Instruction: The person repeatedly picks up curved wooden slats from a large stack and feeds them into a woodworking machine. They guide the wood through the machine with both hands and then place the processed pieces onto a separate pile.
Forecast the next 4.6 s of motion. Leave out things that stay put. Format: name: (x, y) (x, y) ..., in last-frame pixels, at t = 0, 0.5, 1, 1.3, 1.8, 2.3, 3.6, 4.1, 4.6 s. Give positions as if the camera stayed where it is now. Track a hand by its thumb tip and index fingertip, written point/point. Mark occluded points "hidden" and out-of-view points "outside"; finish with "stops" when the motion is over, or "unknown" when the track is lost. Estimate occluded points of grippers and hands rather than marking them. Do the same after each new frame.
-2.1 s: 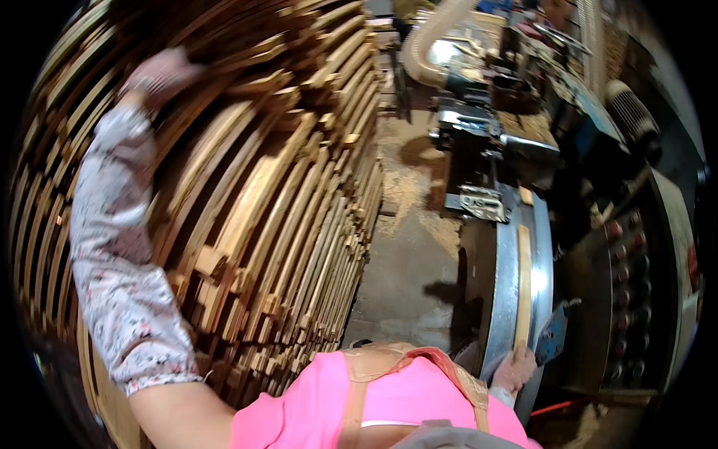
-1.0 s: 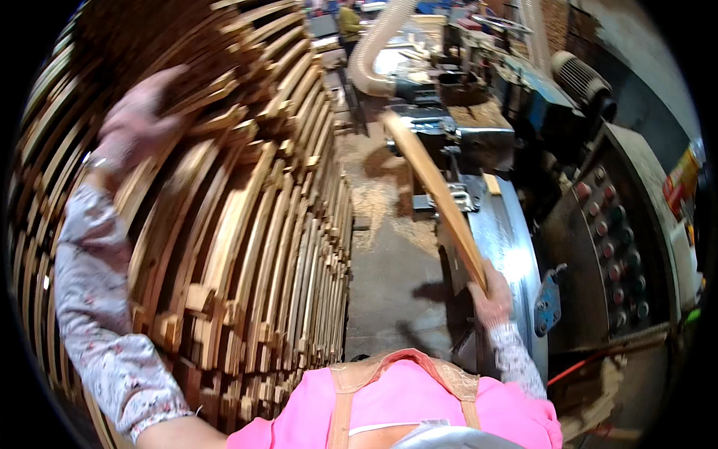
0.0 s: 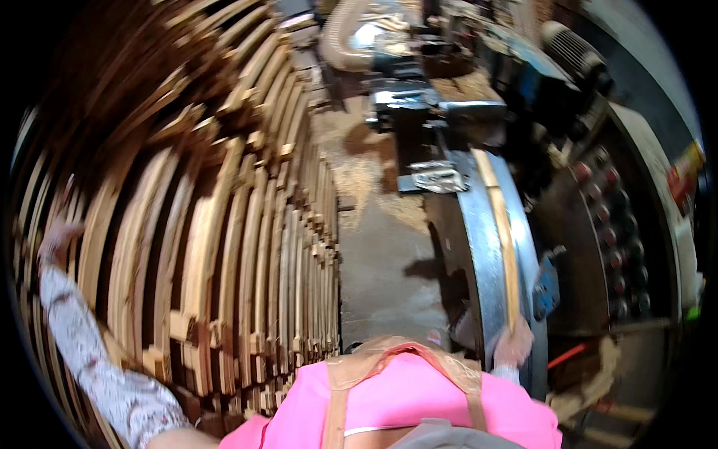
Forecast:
curved wooden slats: (507, 253) (490, 189) (495, 209) hidden hidden hidden hidden hidden hidden
pair of curved wooden slats: hidden (95, 248) (83, 213) (111, 289) (127, 237) (511, 263) (479, 124) (505, 232) (492, 179)
left hand: (78, 225)/(67, 200) (57, 290)/(50, 273) (46, 295)/(37, 251) (73, 317)/(63, 291) (55, 252)/(26, 244) (75, 248)/(68, 235) (70, 266)/(64, 243) (69, 286)/(59, 252) (50, 295)/(40, 252)
right hand: (511, 328)/(518, 318) (494, 234)/(499, 224) (334, 195)/(334, 116) (259, 251)/(195, 210) (301, 249)/(285, 208) (504, 342)/(529, 326) (486, 190)/(510, 176) (511, 301)/(520, 291) (464, 182)/(479, 159)

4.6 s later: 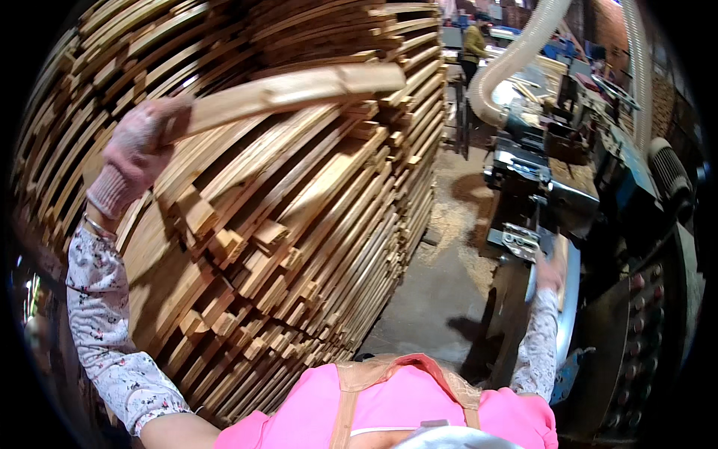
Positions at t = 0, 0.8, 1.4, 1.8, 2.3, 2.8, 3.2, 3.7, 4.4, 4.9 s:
pair of curved wooden slats: (252, 99) (549, 321) (562, 295) (574, 239) (546, 323) (567, 260) (573, 256) hidden hidden hidden
pair of curved wooden slats: hidden hidden hidden hidden hidden outside (537, 156) (553, 299) (542, 340) (555, 283)
left hand: (163, 139)/(186, 102) (363, 66)/(366, 49) (297, 66)/(291, 61) (294, 73)/(291, 74) (293, 67)/(291, 69) outside (536, 64)/(527, 85) (406, 56)/(397, 49) (246, 121)/(248, 93) (255, 120)/(278, 83)
right hand: (537, 252)/(557, 237) (519, 371)/(540, 365) (537, 348)/(555, 337) (553, 285)/(567, 284) (516, 388)/(523, 383) (545, 264)/(562, 252) (511, 269)/(537, 243) (522, 370)/(543, 361) (504, 411)/(522, 404) (534, 332)/(545, 324)

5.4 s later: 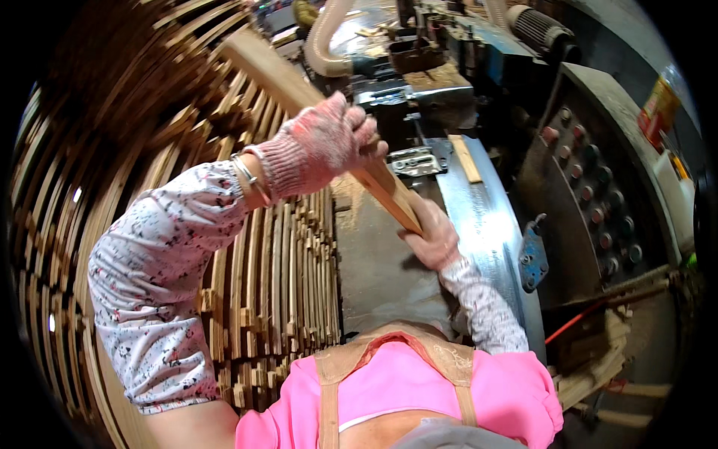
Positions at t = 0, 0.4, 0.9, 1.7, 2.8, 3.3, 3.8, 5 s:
pair of curved wooden slats: (320, 121) (497, 229) (482, 172) (477, 170) hidden hidden hidden hidden
pair of curved wooden slats: hidden hidden hidden (185, 120) (489, 151) (491, 222) (481, 176) hidden
pair of curved wooden slats: hidden hidden hidden hidden hidden hidden (207, 123) (506, 217)
left hand: (346, 154)/(376, 143) (186, 85)/(206, 49) (132, 163)/(128, 134) (162, 136)/(177, 98) (149, 131)/(155, 99) (114, 218)/(107, 187) (171, 136)/(191, 99) (410, 129)/(424, 121)
right hand: (402, 235)/(408, 195) (501, 306)/(517, 285) (490, 238)/(503, 222) (470, 202)/(480, 189) (494, 201)/(504, 190) (508, 288)/(518, 273) (432, 175)/(445, 148) (502, 285)/(523, 273)

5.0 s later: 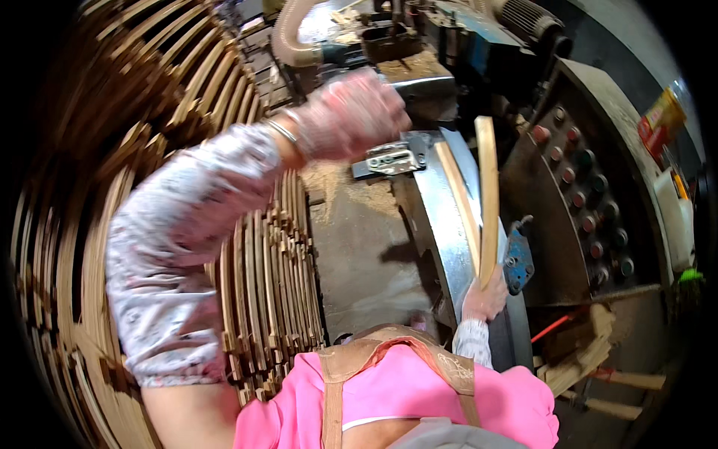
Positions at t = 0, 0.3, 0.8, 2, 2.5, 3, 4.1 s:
pair of curved wooden slats: (479, 208) (461, 134) (465, 201) hidden hidden hidden hidden
pair of curved wooden slats: hidden hidden hidden (465, 197) (453, 172) (457, 176) hidden
pair of curved wooden slats: hidden hidden hidden hidden hidden (65, 234) (464, 175)
left hand: (371, 128)/(388, 118) (87, 146)/(89, 110) (66, 271)/(57, 239) (115, 129)/(129, 85) (65, 254)/(55, 230) (61, 278)/(51, 244) (52, 320)/(48, 295)
right hand: (479, 278)/(500, 265) (459, 197)/(475, 182) (483, 266)/(492, 255) (477, 276)/(493, 258) (467, 243)/(481, 224) (473, 236)/(481, 221) (478, 248)/(490, 230)

